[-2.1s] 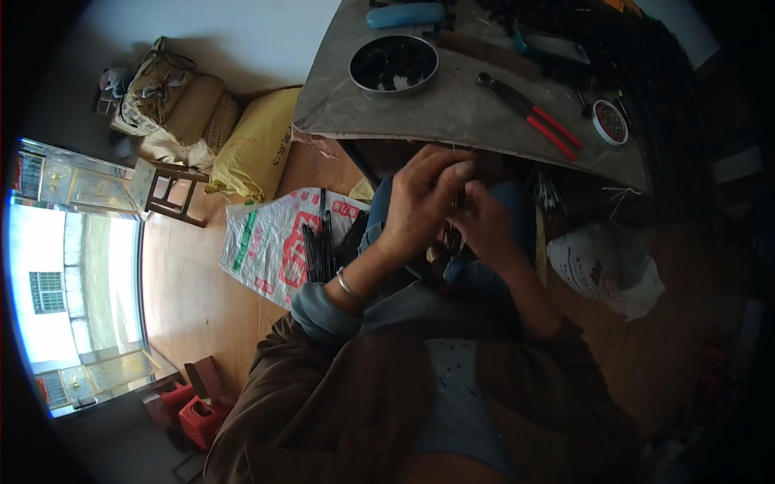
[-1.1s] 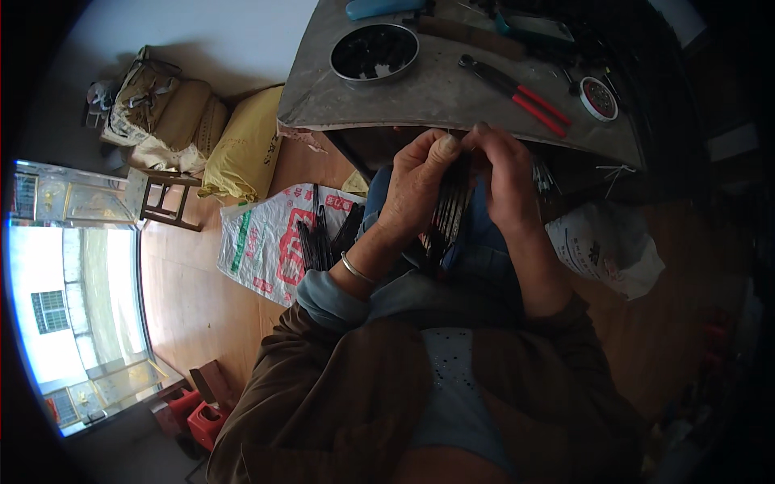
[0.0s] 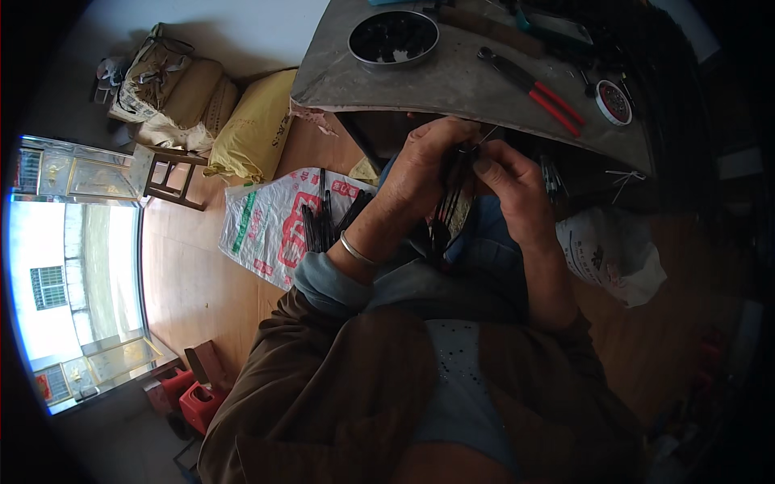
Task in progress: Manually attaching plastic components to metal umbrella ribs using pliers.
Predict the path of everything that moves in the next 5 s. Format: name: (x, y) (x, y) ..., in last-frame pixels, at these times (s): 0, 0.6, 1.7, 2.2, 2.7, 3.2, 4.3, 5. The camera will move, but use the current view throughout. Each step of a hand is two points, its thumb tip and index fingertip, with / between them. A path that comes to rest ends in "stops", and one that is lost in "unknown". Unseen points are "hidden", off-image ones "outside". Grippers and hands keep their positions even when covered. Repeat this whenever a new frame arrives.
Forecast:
bundle of black metal umbrella ribs: (449, 200) (458, 208) (445, 183) (444, 170) (449, 171) (452, 177) (449, 184) (449, 185)
left hand: (462, 124)/(474, 137) (465, 113)/(483, 131) (444, 82)/(446, 87) (412, 51)/(409, 40) (449, 78)/(471, 82) (453, 90)/(471, 97) (459, 92)/(469, 103) (461, 89)/(465, 103)
right hand: (476, 158)/(472, 163) (464, 156)/(475, 151) (455, 146)/(455, 142) (452, 140)/(455, 136) (454, 134)/(453, 132) (455, 143)/(454, 141) (456, 141)/(453, 141) (458, 135)/(454, 137)

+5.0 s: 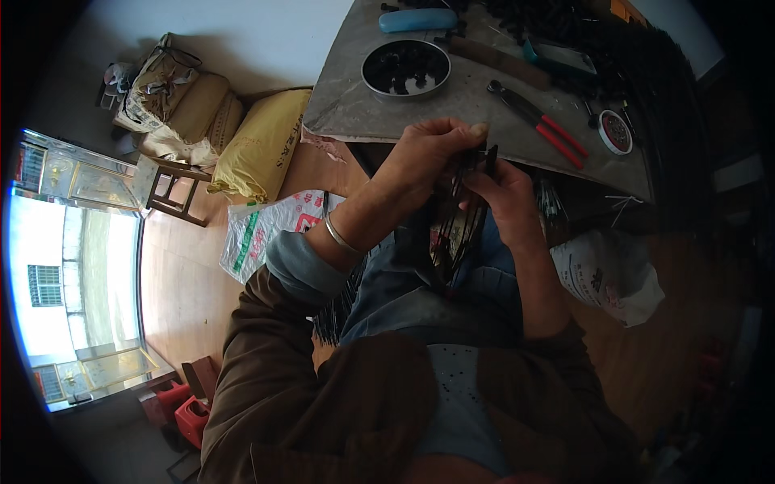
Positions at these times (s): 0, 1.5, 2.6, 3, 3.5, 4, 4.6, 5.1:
bundle of black metal umbrella ribs: (460, 220) (479, 239) (467, 247) (468, 243) (465, 248) (463, 238) (465, 234) (445, 238)
red-handled pliers: (538, 120) (538, 120) (538, 120) (538, 120) (538, 120) (538, 120) (531, 116) (567, 123)
small black plastic cap: (473, 155) (490, 184) (468, 170) (466, 172) (464, 180) (460, 174) (444, 182) hidden
left hand: (475, 127)/(478, 140) (483, 194)/(496, 167) (477, 178)/(472, 156) (480, 187)/(476, 166) (491, 205)/(479, 190) (438, 141)/(470, 178) (419, 149)/(456, 188) (424, 136)/(464, 176)
right hand: (469, 171)/(464, 173) (477, 194)/(479, 197) (464, 191)/(475, 202) (476, 191)/(468, 199) (470, 200)/(466, 213) (469, 187)/(489, 155) (526, 133)/(539, 131) (553, 138)/(557, 144)

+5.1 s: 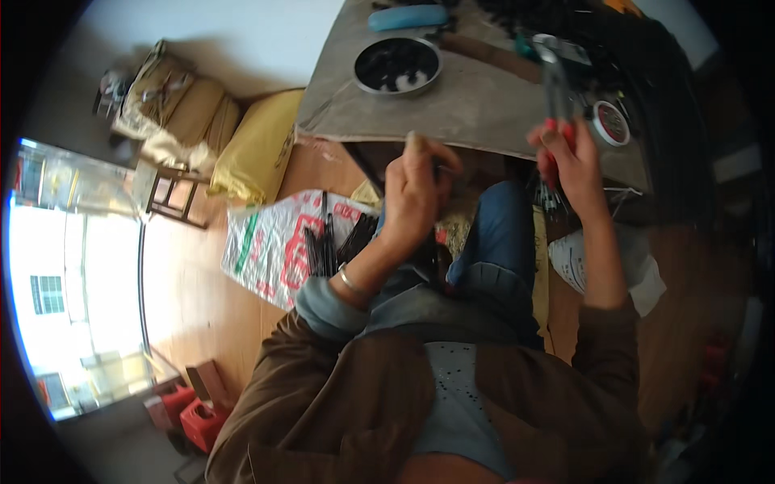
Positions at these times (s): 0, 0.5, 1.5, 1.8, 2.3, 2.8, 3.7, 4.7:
bundle of black metal umbrella ribs: (436, 236) (423, 251) (422, 254) (433, 251) (425, 258) (421, 256) (417, 255) (442, 225)
red-handled pliers: (557, 115) (522, 180) (515, 202) (502, 237) (511, 211) (514, 197) (505, 226) (605, 103)
left hand: (411, 135)/(453, 173) (414, 133)/(458, 166) (419, 136)/(455, 167) (430, 144)/(459, 179) (433, 144)/(460, 178) (424, 143)/(456, 177) (438, 142)/(468, 184) (419, 135)/(462, 169)
right hand: (543, 131)/(548, 136) (554, 192)/(564, 181) (530, 226)/(529, 203) (519, 271)/(514, 258) (529, 245)/(523, 225) (532, 230)/(521, 198) (510, 249)/(505, 256) (609, 112)/(615, 111)

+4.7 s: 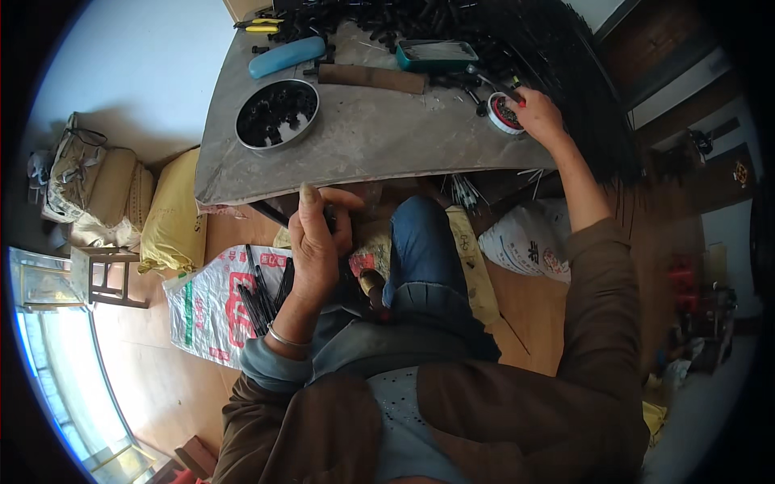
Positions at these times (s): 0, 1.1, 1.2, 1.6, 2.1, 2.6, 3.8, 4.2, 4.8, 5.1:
bundle of black metal umbrella ribs: (348, 269) (348, 268) (348, 271) (346, 269) (339, 267) (332, 271) (331, 271) (331, 272) (330, 268) (317, 299)
red-handled pliers: (503, 92) (531, 88) (526, 88) (402, 153) (370, 155) (369, 161) (358, 179) (355, 181) (358, 187) (325, 247)
small black plastic cap: (329, 218) (337, 217) (340, 218) (336, 201) hidden hidden hidden hidden hidden hidden
left hand: (303, 187)/(356, 206) (305, 202)/(369, 195) (310, 204)/(369, 194) (330, 206)/(349, 173) (315, 218)/(329, 179) (300, 216)/(327, 185) (308, 214)/(323, 185) (308, 214)/(322, 186) (303, 214)/(323, 188) (264, 206)/(314, 199)
right hand: (508, 101)/(515, 98) (513, 88)/(517, 101) (507, 89)/(510, 102) (377, 155)/(374, 169) (335, 166)/(337, 176) (338, 173)/(341, 189) (330, 191)/(329, 207) (329, 193)/(328, 208) (325, 203)/(324, 209) (313, 251)/(302, 215)

